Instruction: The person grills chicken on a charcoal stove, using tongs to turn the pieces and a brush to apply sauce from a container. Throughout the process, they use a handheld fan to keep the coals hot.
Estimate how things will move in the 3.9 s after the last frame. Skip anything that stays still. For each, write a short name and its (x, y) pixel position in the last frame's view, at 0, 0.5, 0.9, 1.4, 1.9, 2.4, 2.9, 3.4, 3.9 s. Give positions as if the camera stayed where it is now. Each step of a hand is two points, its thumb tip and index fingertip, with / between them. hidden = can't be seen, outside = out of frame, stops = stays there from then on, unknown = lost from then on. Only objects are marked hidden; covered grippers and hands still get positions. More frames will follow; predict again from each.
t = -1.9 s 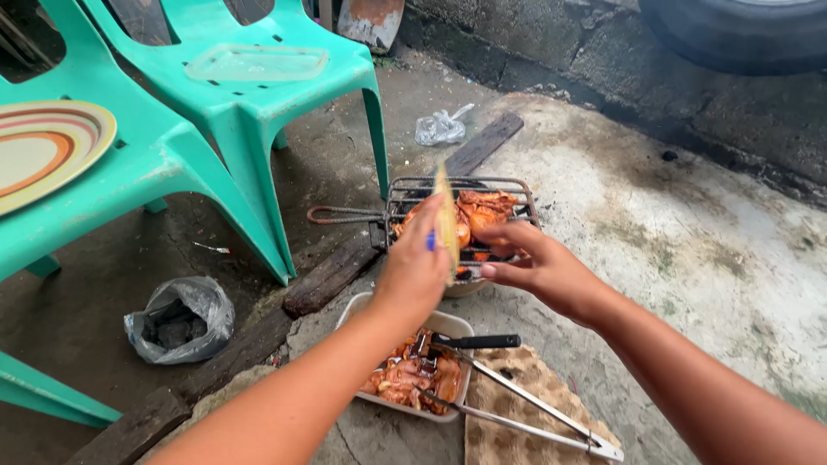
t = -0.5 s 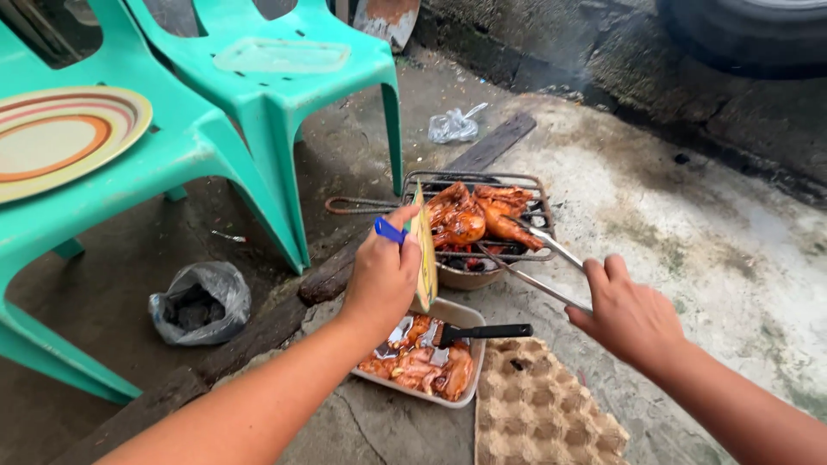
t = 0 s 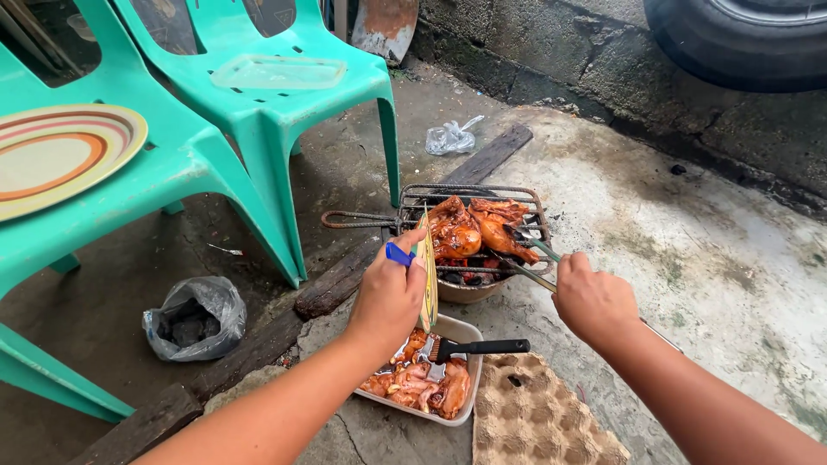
metal tongs: (575, 287) (561, 277) (547, 260) (562, 263) (559, 313) (544, 329) (552, 292) (544, 282) (523, 271)
glazed chicken leg quarter: (500, 226) (500, 226) (504, 213) (503, 183) (499, 222) stops
glazed chicken leg quarter: (454, 231) (454, 231) (454, 231) (454, 231) (454, 231) (454, 231) (454, 231) (454, 231) (445, 194)
right hand: (568, 281)/(577, 266) (556, 282)/(567, 255) (544, 281)/(563, 277) (551, 238)/(542, 256) (551, 282)/(535, 300) (531, 300)/(522, 319) (536, 312)/(548, 260) (535, 278)/(536, 253) (503, 264)/(519, 285)

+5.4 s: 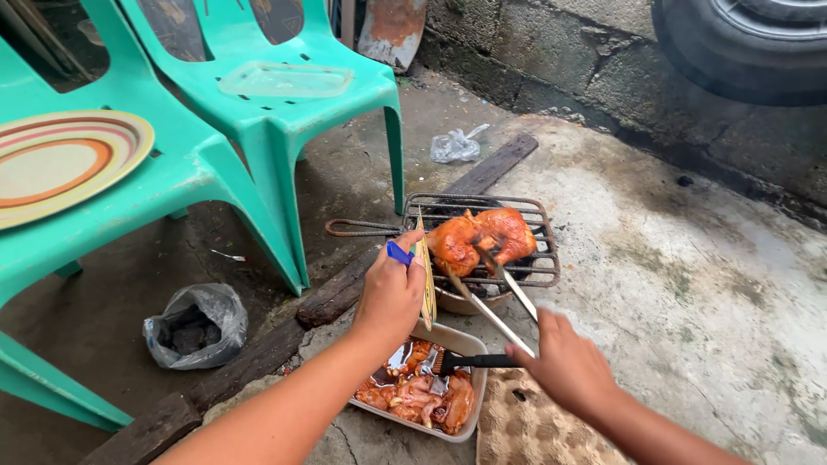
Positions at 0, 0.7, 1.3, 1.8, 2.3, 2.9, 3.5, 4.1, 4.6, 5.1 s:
yellow cartoon hand fan with blue handle: (425, 271) (407, 294) (401, 334) (427, 325) (413, 323) (410, 308) (426, 264) (450, 224) (438, 241) (430, 263)
metal tongs: (514, 323) (497, 393) (495, 411) (511, 430) (503, 407) stops
black basting brush: (479, 362) (479, 362) (479, 362) (479, 362) (482, 361) (446, 348) (489, 310) (504, 228) (505, 240) (527, 244)
left hand: (415, 258)/(417, 233) (400, 302)/(408, 275) (390, 336)/(396, 309) (412, 326)/(417, 300) (403, 329)/(409, 302) (406, 323)/(410, 295) (411, 281)/(419, 247) (445, 232)/(446, 207) (426, 235)/(430, 213) (421, 254)/(425, 230)
right hand: (504, 348)/(540, 317) (502, 418)/(514, 373) (483, 432)/(475, 381) (521, 464)/(514, 420) (498, 363)/(516, 346) (469, 355)/(469, 351) (539, 332)/(535, 326) (529, 243)/(528, 239) (534, 253)/(533, 252) (558, 256)/(562, 249)

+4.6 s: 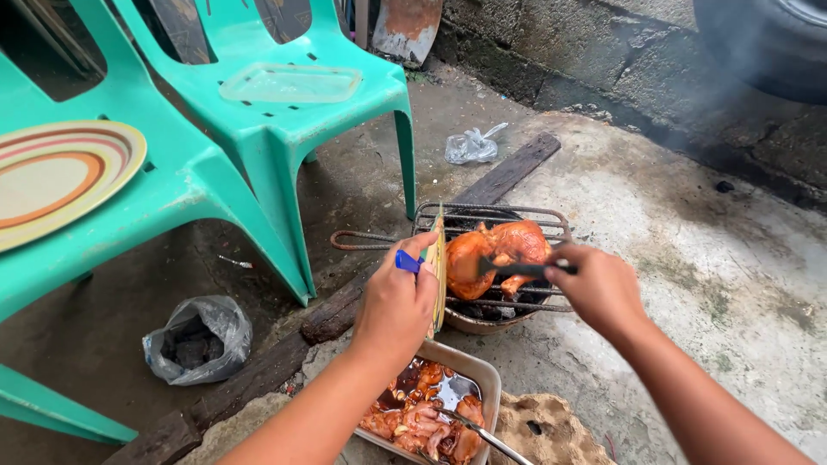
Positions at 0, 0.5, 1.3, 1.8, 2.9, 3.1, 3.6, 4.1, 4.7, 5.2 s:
yellow cartoon hand fan with blue handle: (438, 271) (428, 295) (398, 322) (434, 285) (486, 279) (486, 283) (466, 287) (425, 314) (439, 332) (416, 304)
black basting brush: (514, 269) (540, 275) (445, 378) (512, 336) (571, 242) (603, 261) (588, 269) (502, 348) (489, 388) (528, 293)
left hand: (424, 264)/(430, 238) (419, 286)/(424, 257) (396, 324)/(402, 300) (427, 293)/(432, 261) (474, 272)/(478, 247) (476, 275)/(480, 249) (455, 271)/(460, 244) (412, 297)/(413, 275) (425, 343)/(433, 309) (401, 320)/(403, 283)
right hand: (549, 273)/(547, 271) (575, 281)/(580, 272) (470, 380)/(466, 372) (566, 347)/(559, 336) (605, 251)/(606, 247) (639, 274)/(636, 269) (622, 278)/(623, 263) (535, 338)/(542, 339) (506, 382)/(513, 381) (572, 298)/(584, 296)

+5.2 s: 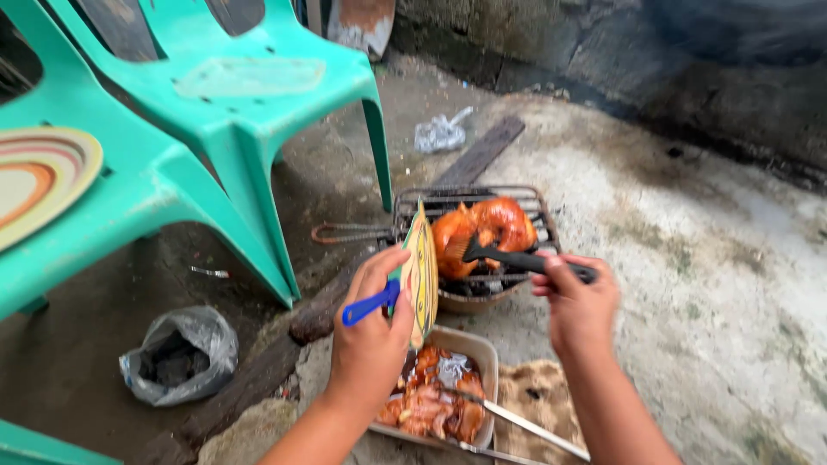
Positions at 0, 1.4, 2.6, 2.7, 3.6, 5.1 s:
yellow cartoon hand fan with blue handle: (419, 275) (444, 274) (439, 309) (439, 297) (439, 268) (438, 263)
black basting brush: (519, 260) (539, 244) (500, 349) (528, 330) (559, 197) (551, 238)
left hand: (405, 293)/(404, 255) (429, 289)/(429, 252) (425, 303)/(431, 272) (422, 298)/(428, 265) (424, 272)/(425, 242) (419, 271)/(420, 238)
right hand: (559, 261)/(570, 259) (563, 250)/(577, 250) (539, 338)/(550, 335) (577, 326)/(588, 322) (597, 208)/(611, 212) (574, 254)/(580, 251)

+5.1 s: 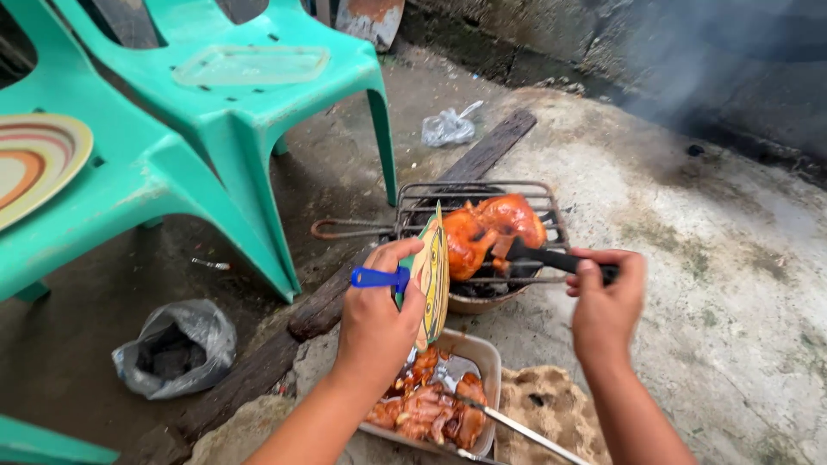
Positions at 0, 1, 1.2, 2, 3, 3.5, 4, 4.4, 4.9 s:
yellow cartoon hand fan with blue handle: (432, 274) (423, 314) (425, 296) (433, 272) (432, 325) (430, 341) (421, 312) (424, 257) (477, 300)
metal tongs: (519, 443) (519, 443) (519, 443) (519, 443) (519, 443) (519, 443) (519, 456) (585, 361) (509, 369)
black basting brush: (553, 260) (484, 368) (518, 356) (557, 225) (485, 376) (494, 415) stops
left hand: (412, 282)/(414, 247) (407, 315)/(415, 280) (405, 306)/(411, 272) (416, 278)/(418, 245) (413, 332)/(423, 297) (416, 347)/(428, 313) (401, 333)/(413, 299) (417, 281)/(424, 239) (466, 284)/(473, 244)
right hand: (579, 264)/(586, 261) (515, 358)/(522, 354) (565, 357)/(576, 351) (585, 228)/(599, 229) (516, 370)/(523, 370) (538, 462)/(553, 424) outside/(544, 418) (582, 382)/(591, 347) (529, 392)/(522, 347)

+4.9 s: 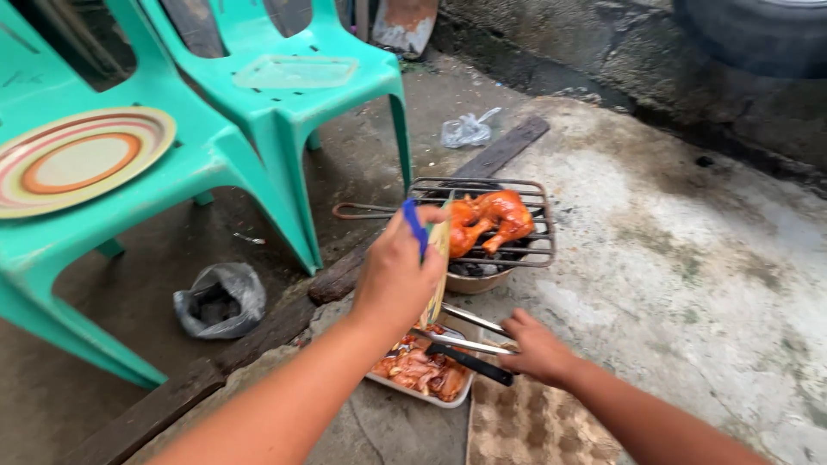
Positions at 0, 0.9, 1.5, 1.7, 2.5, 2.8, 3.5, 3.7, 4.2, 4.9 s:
yellow cartoon hand fan with blue handle: (437, 258) (460, 239) (485, 281) (553, 205) (512, 231) (534, 216) (543, 194) (501, 253) (473, 322) (476, 291)
metal tongs: (481, 332) (463, 343) stops
left hand: (430, 246)/(437, 218) (482, 301)/(493, 237) (424, 261)/(424, 231) (423, 262)/(424, 234) (411, 247)/(416, 228) (415, 248)/(422, 230) (418, 244)/(423, 229) stops
right hand: (502, 360)/(503, 324) (485, 304)/(468, 265) (537, 249)/(535, 251) (566, 232)/(566, 227) (528, 237)/(527, 244) (527, 238)/(527, 240) (527, 224)/(540, 230) (527, 232)/(522, 239) (515, 273)/(511, 273) (526, 256)/(516, 266)

